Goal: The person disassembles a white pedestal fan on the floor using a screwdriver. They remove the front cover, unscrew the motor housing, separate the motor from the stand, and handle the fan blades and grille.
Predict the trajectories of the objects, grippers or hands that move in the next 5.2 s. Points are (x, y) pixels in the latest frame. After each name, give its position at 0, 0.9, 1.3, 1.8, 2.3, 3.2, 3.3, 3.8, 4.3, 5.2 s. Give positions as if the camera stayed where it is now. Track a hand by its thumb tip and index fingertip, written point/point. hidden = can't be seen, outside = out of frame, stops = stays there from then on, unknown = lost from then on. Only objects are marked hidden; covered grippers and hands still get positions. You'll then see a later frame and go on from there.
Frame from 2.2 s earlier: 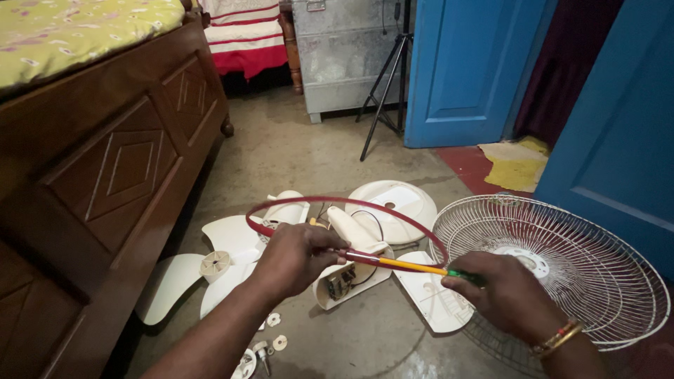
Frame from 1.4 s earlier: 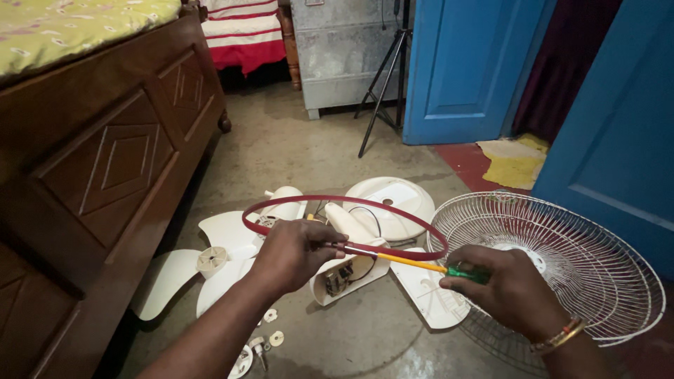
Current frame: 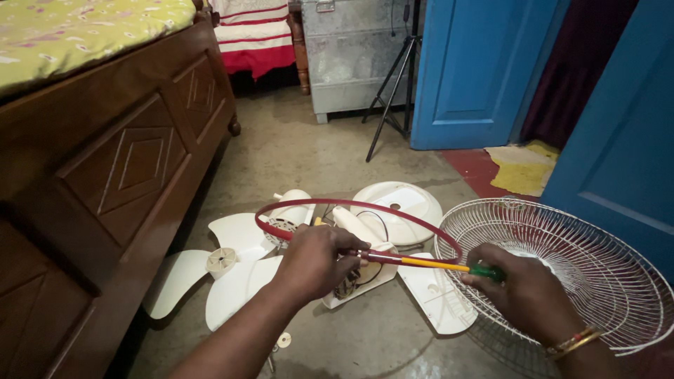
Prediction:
yellow screwdriver with green handle: (442, 265) (444, 268) (448, 260) (459, 260) (454, 261) stops
left hand: (361, 264)/(361, 246) (362, 260)/(365, 243) (365, 265)/(367, 243) (371, 259)/(378, 239) (366, 257)/(363, 245) (367, 264)/(367, 252) (366, 263)/(366, 251) (365, 255)/(364, 241) (365, 261)/(366, 246) (364, 263)/(364, 248)
right hand: (463, 280)/(474, 275) (461, 283)/(468, 270) (467, 266)/(469, 258) (475, 273)/(485, 273) (478, 269)/(480, 268) (472, 280)/(482, 268) (471, 282)/(479, 269) (473, 271)/(471, 269) (475, 278)/(476, 270) (474, 267)/(477, 269)

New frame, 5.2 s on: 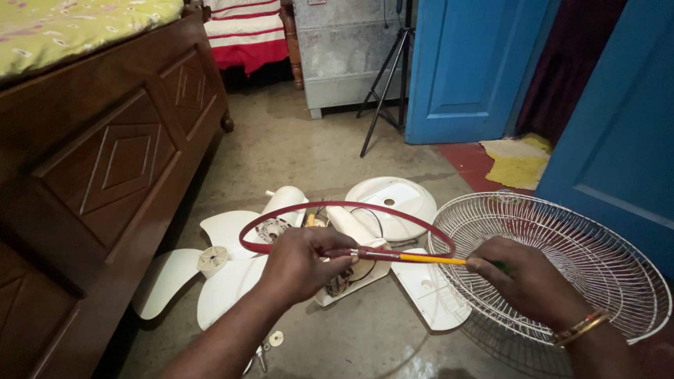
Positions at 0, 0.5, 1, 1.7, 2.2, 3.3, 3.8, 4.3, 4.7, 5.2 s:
left hand: (352, 261)/(352, 246) (358, 259)/(357, 245) (350, 261)/(352, 248) (356, 262)/(353, 251) (355, 261)/(353, 250) (352, 262)/(350, 250) (351, 264)/(349, 254) (351, 263)/(350, 254) (355, 271)/(353, 262) (356, 274)/(356, 265)
right hand: (467, 263)/(469, 266) (470, 266)/(470, 266) (467, 268)/(470, 263) (465, 271)/(468, 262) (465, 271)/(468, 263) (461, 272)/(463, 268) (458, 272)/(461, 274) (458, 281)/(466, 279) (461, 282)/(468, 268) (463, 274)/(466, 267)

